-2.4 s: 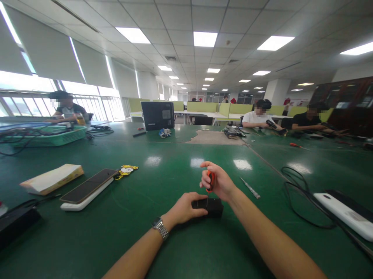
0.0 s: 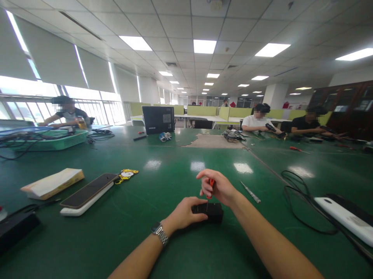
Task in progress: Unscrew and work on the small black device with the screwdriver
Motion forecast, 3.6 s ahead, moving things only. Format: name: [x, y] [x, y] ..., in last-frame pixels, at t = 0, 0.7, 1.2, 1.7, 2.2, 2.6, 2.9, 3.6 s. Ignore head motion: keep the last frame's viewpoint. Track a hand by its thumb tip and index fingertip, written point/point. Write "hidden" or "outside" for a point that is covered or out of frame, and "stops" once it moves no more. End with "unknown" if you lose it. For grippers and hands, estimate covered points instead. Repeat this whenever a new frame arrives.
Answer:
small black box device: [208, 212] [208, 212] [208, 212] [197, 200] [196, 198] stops
orange and black screwdriver: [210, 188] [210, 189] [209, 189] [236, 168] [242, 185] [235, 186] [234, 187] [227, 186]
clear tester screwdriver: [251, 192] [251, 192] [251, 192] [251, 192] [238, 193] [224, 192] [224, 193] [221, 194]
left hand: [208, 218]/[209, 203] [208, 218]/[208, 203] [207, 218]/[208, 202] [196, 201]/[195, 194] [195, 198]/[193, 193] stops
right hand: [204, 173]/[198, 178] [205, 171]/[204, 173] [204, 173]/[198, 180] [232, 172]/[236, 174] [236, 191]/[235, 192] [225, 192]/[222, 193] [224, 193]/[220, 193] [222, 195]/[219, 196]

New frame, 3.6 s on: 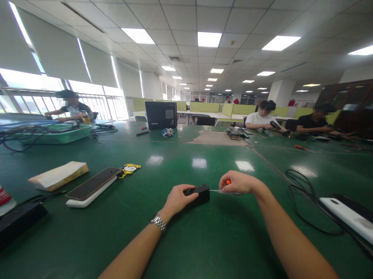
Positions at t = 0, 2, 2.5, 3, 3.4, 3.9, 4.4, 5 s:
small black box device: [198, 194] hidden hidden [177, 207] [212, 210] [214, 211] stops
orange and black screwdriver: [230, 183] hidden [280, 214] [246, 176] [225, 182] [225, 181] [221, 178] [220, 179]
clear tester screwdriver: [225, 191] [244, 183] [245, 184] hidden hidden hidden hidden hidden
right hand: [225, 192]/[222, 193] [243, 187]/[248, 189] [242, 185]/[251, 189] [236, 171]/[239, 177] [225, 153]/[230, 165] [222, 157]/[227, 168] [217, 163]/[219, 161] [215, 162]/[211, 164]

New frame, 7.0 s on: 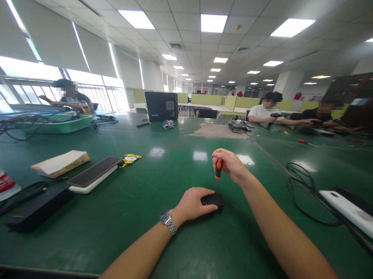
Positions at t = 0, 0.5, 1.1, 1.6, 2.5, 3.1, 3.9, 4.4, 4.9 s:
orange and black screwdriver: [219, 170] [220, 171] [217, 170] [217, 171] [215, 178] [214, 179] [213, 181] [210, 180] [216, 174]
right hand: [214, 155]/[215, 156] [213, 153]/[214, 157] [213, 155]/[213, 160] [212, 155]/[211, 156] [212, 161]/[212, 162] [211, 166]/[211, 167] [206, 163]/[207, 167] [204, 165]/[204, 165] [213, 155]/[212, 153]

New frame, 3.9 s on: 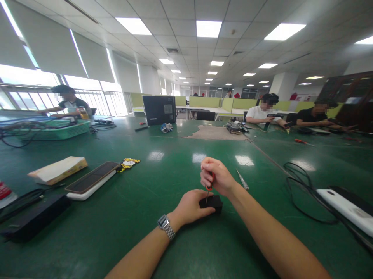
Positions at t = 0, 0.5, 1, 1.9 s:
small black box device: [210, 205] [210, 204] [210, 204] [201, 187]
orange and black screwdriver: [210, 183] [208, 182] [213, 176] [239, 186]
clear tester screwdriver: [242, 180] [242, 180] [242, 180] [223, 185]
left hand: [214, 210]/[214, 197] [214, 210]/[214, 197] [213, 211]/[215, 196] [201, 191]/[201, 181]
right hand: [203, 166]/[204, 169] [201, 167]/[202, 168] [210, 158]/[209, 156] [230, 188]/[230, 195]

